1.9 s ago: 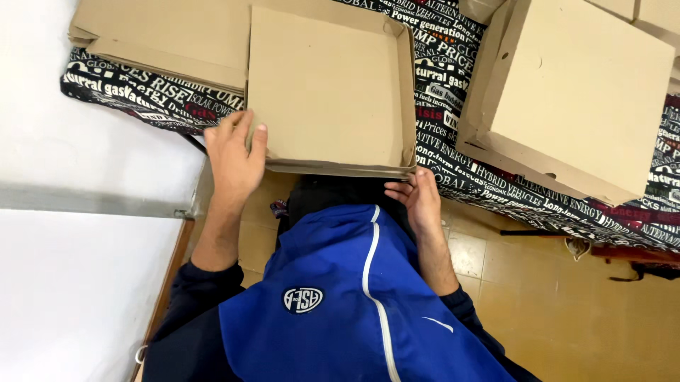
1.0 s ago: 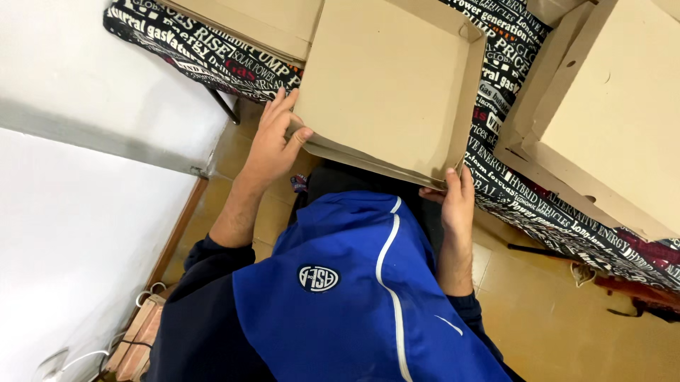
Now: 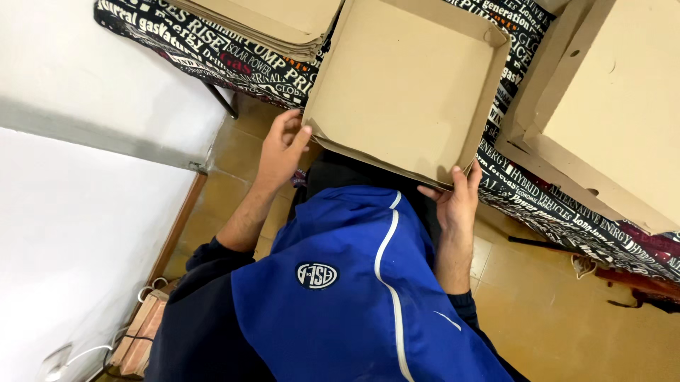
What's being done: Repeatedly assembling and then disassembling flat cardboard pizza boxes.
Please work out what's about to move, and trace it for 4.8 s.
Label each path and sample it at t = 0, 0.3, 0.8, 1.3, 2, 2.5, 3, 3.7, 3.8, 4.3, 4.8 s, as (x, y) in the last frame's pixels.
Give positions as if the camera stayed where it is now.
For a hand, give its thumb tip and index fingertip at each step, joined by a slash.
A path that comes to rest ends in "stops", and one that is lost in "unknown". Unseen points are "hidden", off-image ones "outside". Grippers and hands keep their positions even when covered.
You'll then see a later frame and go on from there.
brown cardboard pizza box: (404, 88) (402, 87) (400, 101) (393, 67) (405, 90) (398, 75) (425, 81) (440, 79) (441, 81) (437, 81) (401, 116)
left hand: (310, 128)/(299, 110) (289, 122)/(300, 116) (328, 99)/(331, 80) (330, 154)/(342, 121) (299, 87)/(286, 68) (267, 95)/(286, 69) (273, 107)/(272, 72) (294, 90)/(285, 67) (279, 88)/(286, 69) (269, 84)/(276, 56) (308, 102)/(313, 71)
right hand: (458, 167)/(471, 155) (460, 169)/(477, 156) (464, 192)/(482, 170) (438, 150)/(480, 134) (555, 181)/(540, 121) (443, 151)/(447, 134) (480, 143)/(491, 121) (492, 146)/(504, 123) (493, 146)/(507, 122) (496, 145)/(513, 125) (496, 131)/(489, 126)

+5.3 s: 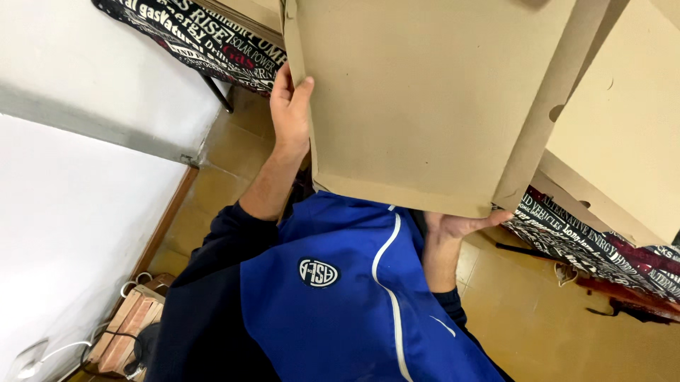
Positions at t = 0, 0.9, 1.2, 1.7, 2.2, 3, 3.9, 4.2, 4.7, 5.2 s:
brown cardboard pizza box: (425, 85) (435, 82) (438, 74) (434, 92) (397, 93) (376, 55) (288, 1) outside outside outside
brown cardboard pizza box: (625, 122) (625, 122) (625, 122) (625, 122) (625, 122) (625, 122) (625, 122) (625, 122) (625, 122) outside
left hand: (307, 79)/(299, 59) (280, 69)/(276, 40) (269, 66)/(279, 46) (307, 85)/(305, 86) (288, 84)/(305, 79) (276, 57)/(281, 46) outside outside outside (216, 3)/(216, 17)
right hand: (512, 220)/(485, 150) (494, 165)/(502, 139) (499, 163)/(521, 139) (507, 140)/(522, 117) (490, 115)/(494, 97) (432, 127)/(432, 114) (442, 182)/(428, 163) (445, 195)/(433, 176) (529, 207)/(535, 203) (570, 186)/(600, 172)

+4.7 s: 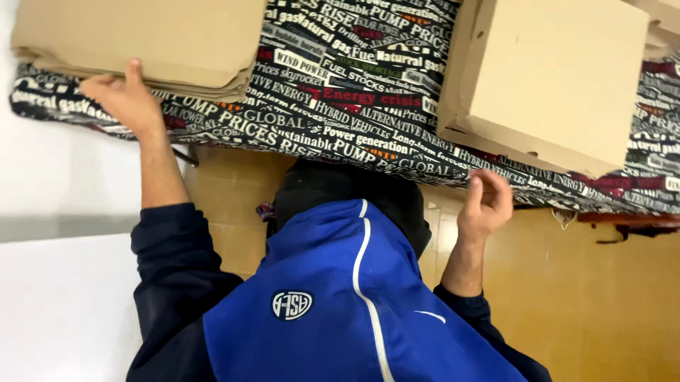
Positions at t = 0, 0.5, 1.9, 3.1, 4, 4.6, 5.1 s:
brown cardboard pizza box: (552, 80) (557, 79) (535, 100) (406, 89) (427, 92) (415, 91) (444, 83)
left hand: (128, 61)/(111, 79) (127, 81)/(131, 92) (450, 132)/(447, 113) (322, 117)/(308, 75) (325, 124)/(323, 98) (289, 96)/(286, 72) unknown
right hand: (478, 176)/(481, 171) (513, 144)/(531, 124) (590, 160)/(633, 151) (426, 176)/(434, 162) (545, 176)/(526, 159) (476, 153)/(506, 125) (490, 145)/(494, 124)

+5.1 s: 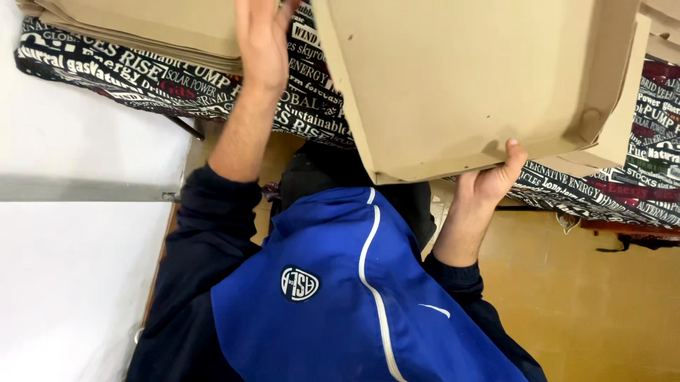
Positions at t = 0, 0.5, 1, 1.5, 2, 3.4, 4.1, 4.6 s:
brown cardboard pizza box: (473, 69) (514, 63) (497, 73) (453, 71) (464, 55) (468, 108) (458, 116) (462, 68)
right hand: (513, 140)/(520, 117) (528, 135)/(521, 113) (534, 138)/(531, 114) (536, 121)/(543, 96) (440, 160)/(447, 126) (519, 172)/(531, 142) (552, 154)/(555, 132) (477, 151)/(489, 141)

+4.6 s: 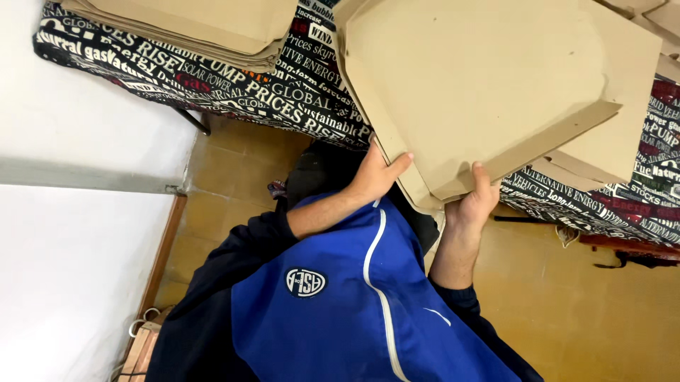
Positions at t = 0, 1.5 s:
brown cardboard pizza box: (473, 80) (486, 107)
left hand: (408, 153)/(394, 123) (384, 111)/(387, 111)
right hand: (483, 161)/(495, 152) (575, 209)/(554, 156)

